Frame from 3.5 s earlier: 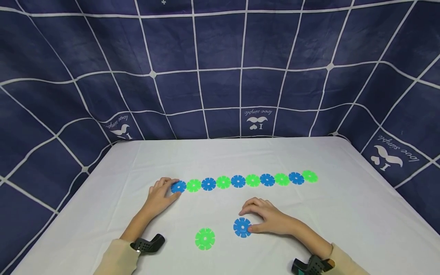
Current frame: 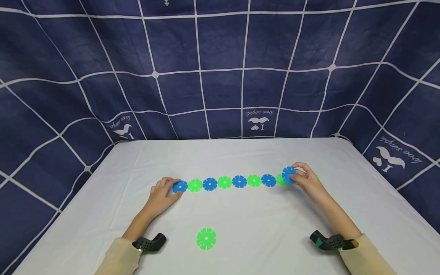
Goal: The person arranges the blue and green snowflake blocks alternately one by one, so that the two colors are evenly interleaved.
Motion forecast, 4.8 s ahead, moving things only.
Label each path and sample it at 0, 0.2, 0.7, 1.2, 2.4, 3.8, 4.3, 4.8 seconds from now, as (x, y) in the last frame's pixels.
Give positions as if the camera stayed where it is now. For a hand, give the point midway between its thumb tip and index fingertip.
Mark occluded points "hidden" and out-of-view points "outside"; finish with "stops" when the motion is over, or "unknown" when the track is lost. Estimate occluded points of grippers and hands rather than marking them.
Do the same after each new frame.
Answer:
blue snowflake block: (289, 175) (300, 171) (323, 172) (329, 174) (326, 176) stops
right hand: (290, 173) (302, 168) (329, 170) (338, 174) (326, 177) (324, 176) (324, 173) (298, 168)

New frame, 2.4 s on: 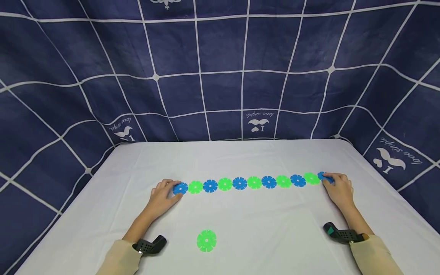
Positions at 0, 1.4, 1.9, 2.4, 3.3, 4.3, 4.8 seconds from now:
right hand: (326, 178) (325, 178) (324, 174) (299, 170) (254, 201) (234, 227) (204, 235)

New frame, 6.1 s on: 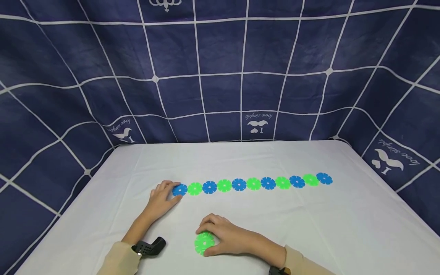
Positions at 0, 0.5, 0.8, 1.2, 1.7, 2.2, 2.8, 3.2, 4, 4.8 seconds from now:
green snowflake block: (204, 243) (204, 242) (205, 240) (208, 237) (219, 225) (242, 205) (286, 179) (315, 174) (341, 175) (338, 177)
right hand: (195, 248) (196, 249) (196, 243) (199, 239) (209, 226) (234, 205) (281, 176) (314, 169) (349, 174) (341, 178)

